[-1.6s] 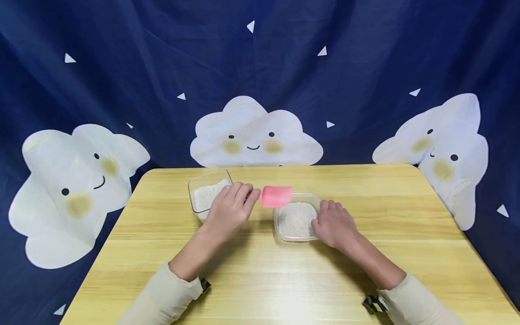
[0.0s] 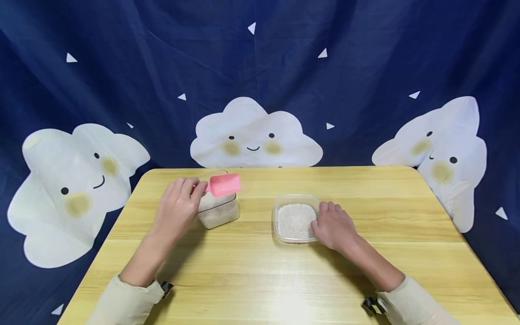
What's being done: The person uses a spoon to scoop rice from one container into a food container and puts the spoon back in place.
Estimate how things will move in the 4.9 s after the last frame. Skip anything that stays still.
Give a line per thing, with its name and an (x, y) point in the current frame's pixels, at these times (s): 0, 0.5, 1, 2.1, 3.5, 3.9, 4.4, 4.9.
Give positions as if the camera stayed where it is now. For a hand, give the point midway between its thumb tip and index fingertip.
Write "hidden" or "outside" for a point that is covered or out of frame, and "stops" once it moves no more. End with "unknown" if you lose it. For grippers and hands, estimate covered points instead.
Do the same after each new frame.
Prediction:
pink plastic scoop: (223, 185) (212, 185) (206, 188) (213, 192) stops
left hand: (198, 186) (187, 186) (182, 186) (197, 185) (197, 191) (198, 194) (199, 195) (195, 194)

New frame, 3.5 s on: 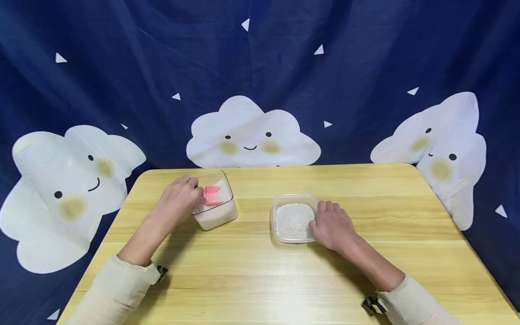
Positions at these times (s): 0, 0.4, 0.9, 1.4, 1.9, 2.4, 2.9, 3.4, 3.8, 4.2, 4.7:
pink plastic scoop: (210, 195) (212, 195) (211, 194) (210, 194) (207, 193) (206, 192) (207, 190) (218, 188) (227, 187) (238, 187) (251, 189)
left hand: (193, 192) (194, 195) (195, 197) (190, 195) (186, 197) (185, 197) (188, 196) (197, 193) (208, 193) (218, 191) (231, 192)

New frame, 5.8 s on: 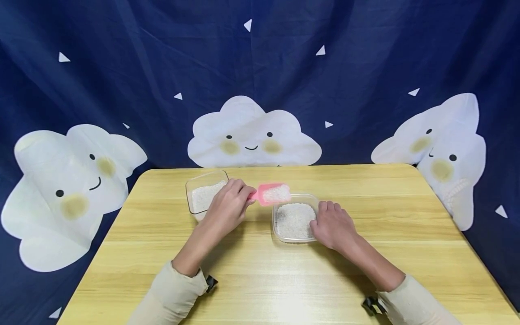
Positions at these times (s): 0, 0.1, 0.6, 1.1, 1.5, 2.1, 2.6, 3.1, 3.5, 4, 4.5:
pink plastic scoop: (271, 194) (273, 196) (277, 199) (281, 202) (281, 204) (284, 204) (285, 205) (282, 202) (273, 196) (261, 188) (245, 181)
left hand: (253, 195) (253, 196) (257, 198) (260, 200) (259, 201) (264, 200) (269, 203) (265, 200) (254, 193) (239, 186) (220, 180)

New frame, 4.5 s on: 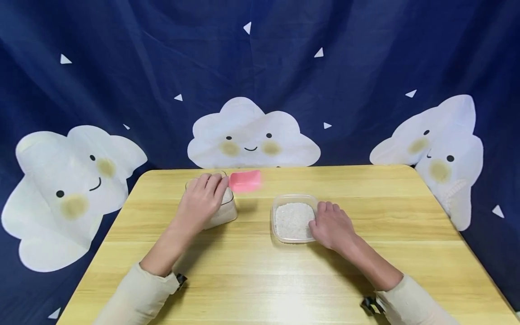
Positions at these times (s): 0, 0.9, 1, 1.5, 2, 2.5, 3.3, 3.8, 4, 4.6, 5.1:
pink plastic scoop: (245, 181) (217, 179) (214, 179) (206, 183) (200, 186) (200, 189) (206, 193) (207, 195) (208, 194) stops
left hand: (220, 181) (190, 180) (188, 181) (182, 183) (179, 183) (186, 186) (188, 189) (189, 195) (192, 198) (192, 195) (195, 201)

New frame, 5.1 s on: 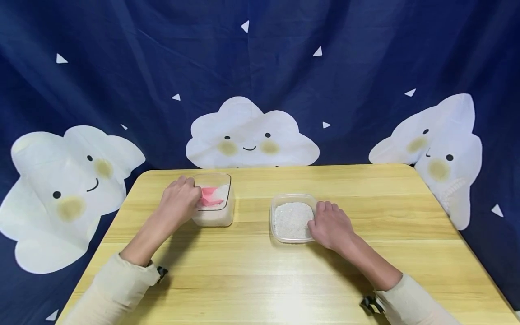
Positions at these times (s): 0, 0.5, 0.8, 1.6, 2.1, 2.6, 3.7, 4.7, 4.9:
pink plastic scoop: (210, 196) (211, 193) (210, 191) (209, 190) (206, 188) (210, 186) (233, 187) (264, 196) (268, 199)
left hand: (193, 201) (195, 201) (196, 199) (188, 196) (185, 197) (190, 194) (216, 195) (246, 201) (250, 202)

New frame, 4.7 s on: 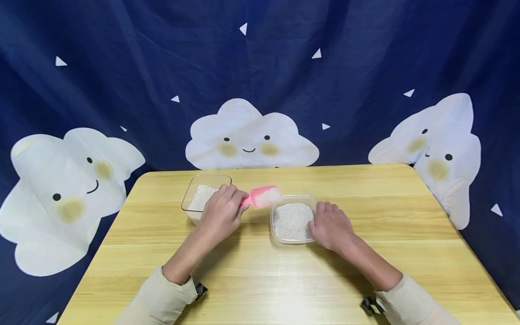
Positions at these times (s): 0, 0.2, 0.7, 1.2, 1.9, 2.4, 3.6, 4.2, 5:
pink plastic scoop: (263, 197) (267, 200) (273, 204) (275, 207) (280, 210) (283, 210) (256, 193) (230, 185) (208, 187)
left hand: (246, 202) (250, 203) (254, 205) (254, 206) (262, 205) (268, 206) (235, 191) (207, 185) (187, 186)

